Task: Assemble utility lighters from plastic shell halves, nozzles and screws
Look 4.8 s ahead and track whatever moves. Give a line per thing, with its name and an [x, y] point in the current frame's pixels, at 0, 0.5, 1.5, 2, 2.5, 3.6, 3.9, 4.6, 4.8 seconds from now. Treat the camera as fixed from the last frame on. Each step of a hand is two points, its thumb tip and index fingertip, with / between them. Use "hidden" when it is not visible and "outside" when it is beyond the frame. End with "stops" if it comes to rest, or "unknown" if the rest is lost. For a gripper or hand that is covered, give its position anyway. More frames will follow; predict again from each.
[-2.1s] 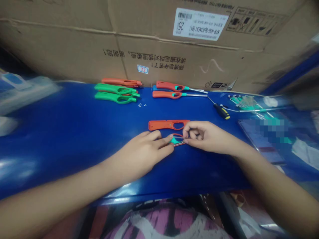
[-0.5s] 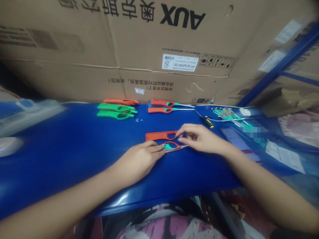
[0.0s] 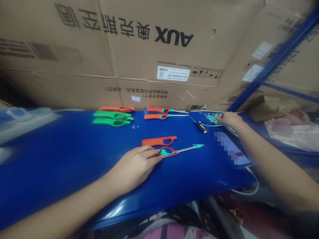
orange lighter shell with teal trigger and metal nozzle: [166, 153] [166, 153] [158, 156] [161, 155] stops
small clear fuel tank: hidden hidden [150, 142] [154, 149] [154, 150] [151, 152] stops
left hand: [156, 162]/[164, 159] [157, 161]/[165, 158] [156, 147]/[153, 146] [157, 154]/[154, 154] [157, 155]/[156, 153] [158, 155]/[159, 152] stops
right hand: [218, 120]/[220, 119] [219, 113]/[219, 113] [168, 161]/[164, 156] [168, 160]/[165, 159] [164, 151]/[166, 151] stops

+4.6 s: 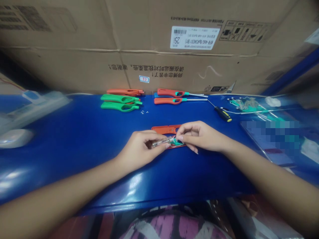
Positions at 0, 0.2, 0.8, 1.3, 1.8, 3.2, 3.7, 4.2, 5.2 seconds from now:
orange lighter shell with teal trigger and metal nozzle: [174, 144] [174, 144] [174, 144] [174, 144] [174, 144] [174, 144] [170, 145] [167, 145] [173, 143]
left hand: [168, 145]/[170, 142] [169, 146]/[171, 142] [169, 146]/[172, 141] [169, 146]/[173, 142] [169, 144]/[171, 140] [163, 147]/[167, 145] [163, 147]/[163, 147] [160, 147]/[162, 147] [167, 153]/[176, 148]
right hand: [174, 139]/[178, 141] [175, 139]/[178, 141] [173, 141]/[176, 141] [173, 141]/[175, 142] [173, 137]/[176, 138] [174, 136]/[174, 138] [175, 143]/[173, 141] [173, 149]/[168, 148] [184, 143]/[182, 145]

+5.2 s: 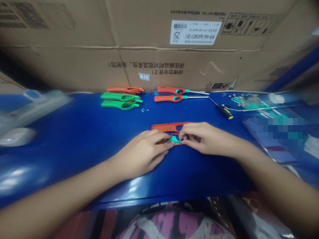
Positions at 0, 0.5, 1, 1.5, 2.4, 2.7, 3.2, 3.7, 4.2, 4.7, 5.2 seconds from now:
orange lighter shell with teal trigger and metal nozzle: [173, 141] [172, 143] [172, 143] [171, 144] [172, 145] [171, 143] [170, 139] [173, 132] [173, 139] [170, 143] [172, 137]
orange plastic shell half: [169, 127] [169, 126] [169, 135] [169, 140] [169, 141] [168, 140] [168, 138] [170, 131] [170, 137] [168, 143] [169, 135]
left hand: [167, 151]/[177, 146] [159, 134]/[166, 127] [163, 143]/[165, 133] [160, 146]/[160, 143] [158, 147]/[161, 142] [156, 146]/[159, 141] [163, 142]/[163, 139] [159, 134]/[158, 133] [167, 145]/[170, 133] [169, 150]/[171, 143] [164, 144]/[165, 136]
right hand: [185, 141]/[182, 143] [187, 129]/[186, 129] [182, 128]/[176, 127] [178, 146]/[173, 137] [178, 147]/[174, 138] [177, 146]/[172, 137] [178, 137]/[176, 137] [184, 131]/[187, 130] [182, 132]/[186, 138] [176, 145]/[173, 143] [185, 136]/[185, 138]

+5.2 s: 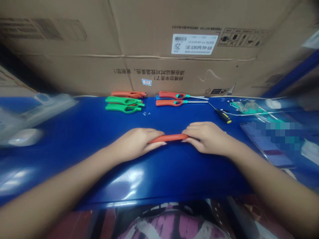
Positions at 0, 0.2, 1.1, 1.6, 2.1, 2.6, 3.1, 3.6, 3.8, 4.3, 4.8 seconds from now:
orange plastic shell half: [169, 137] [170, 139] [167, 134] [165, 143] [170, 134] [171, 137] stops
black and yellow screwdriver: [222, 116] [222, 116] [222, 116] [222, 116] [222, 116] [222, 116] [219, 113] [189, 101] [162, 96] [143, 103] [149, 100]
left hand: [165, 145]/[166, 139] [165, 145]/[168, 137] [163, 140]/[166, 137] [166, 149]/[160, 154] [165, 141]/[167, 134] [160, 139]/[162, 132] [157, 142]/[160, 135] [161, 147]/[162, 138] stops
right hand: [184, 139]/[185, 140] [181, 140]/[182, 140] [186, 133]/[182, 131] [183, 142]/[182, 142] [188, 131]/[187, 132] [192, 141]/[187, 131] [219, 119]/[221, 113] [194, 99]/[190, 96] [168, 94]/[166, 93] [150, 100]/[151, 99] [159, 97]/[157, 96]

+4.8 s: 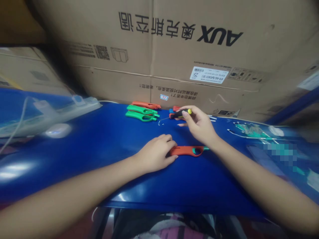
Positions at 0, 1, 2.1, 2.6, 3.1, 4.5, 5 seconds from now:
black and yellow screwdriver: [178, 114] [178, 115] [212, 124] [215, 124] [218, 135] [217, 134] [214, 135]
tiny silver screw: [159, 122] [160, 121] [181, 141] [183, 145] [187, 160] [188, 152] [188, 152]
left hand: [176, 156]/[176, 150] [177, 157]/[176, 150] [186, 146]/[183, 144] [185, 149]/[185, 148] [186, 165]/[185, 165] [184, 163]/[186, 150] [184, 164]/[186, 151]
right hand: [183, 112]/[180, 111] [182, 116]/[178, 113] [225, 108]/[213, 118] [228, 107]/[214, 118] [202, 145]/[208, 120] [197, 147]/[211, 123] [195, 149]/[209, 125]

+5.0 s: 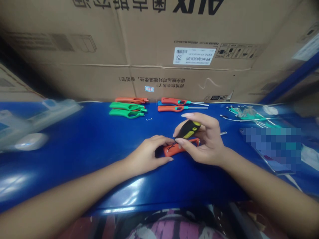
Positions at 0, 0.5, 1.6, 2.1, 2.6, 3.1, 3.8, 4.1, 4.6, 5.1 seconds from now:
black and yellow screwdriver: [185, 131] [184, 131] [180, 129] [175, 129] [175, 128] [172, 128] [175, 129] [177, 131] stops
right hand: [179, 144]/[187, 117] [177, 145]/[183, 118] [182, 136]/[176, 112] [176, 128]/[166, 115] [170, 133]/[167, 116] [178, 130]/[162, 111] [182, 126]/[166, 112] [181, 129]/[168, 116] [179, 134]/[167, 117] [177, 132]/[166, 117]

